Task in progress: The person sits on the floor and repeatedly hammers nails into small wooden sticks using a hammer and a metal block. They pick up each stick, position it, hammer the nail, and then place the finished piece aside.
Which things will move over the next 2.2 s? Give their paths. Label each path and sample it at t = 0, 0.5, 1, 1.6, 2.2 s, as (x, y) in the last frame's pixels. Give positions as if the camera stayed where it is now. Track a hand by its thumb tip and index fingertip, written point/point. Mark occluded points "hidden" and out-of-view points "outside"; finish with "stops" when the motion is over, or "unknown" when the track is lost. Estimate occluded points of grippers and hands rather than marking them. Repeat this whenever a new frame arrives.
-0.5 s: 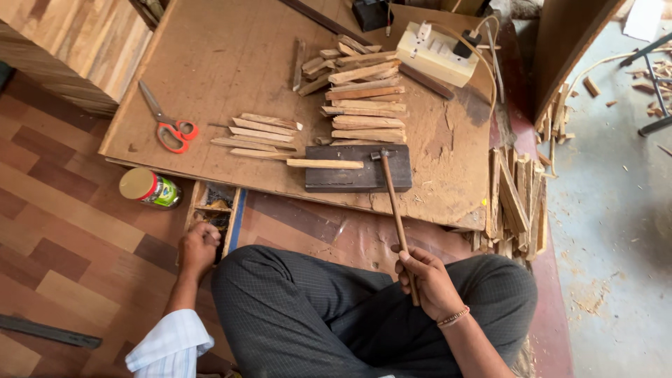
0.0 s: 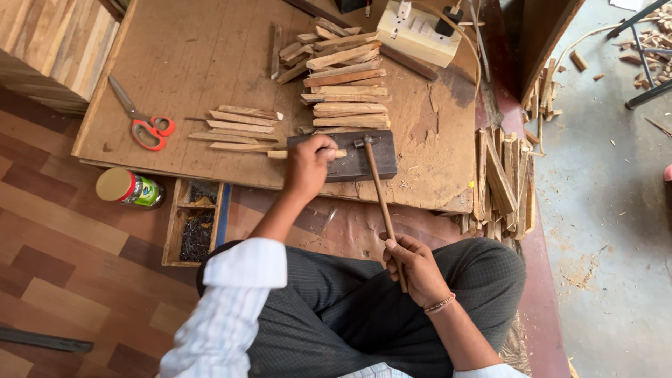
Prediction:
small hammer with wooden handle: (383, 208) (386, 200) (385, 195) (374, 194) (374, 196)
left hand: (329, 148)/(332, 151) (343, 146)/(343, 144) (344, 149)/(345, 147) (339, 150)/(337, 150) (338, 152)/(339, 151)
right hand: (390, 241)/(379, 238) (393, 234)/(381, 232) (395, 235)/(390, 227) stops

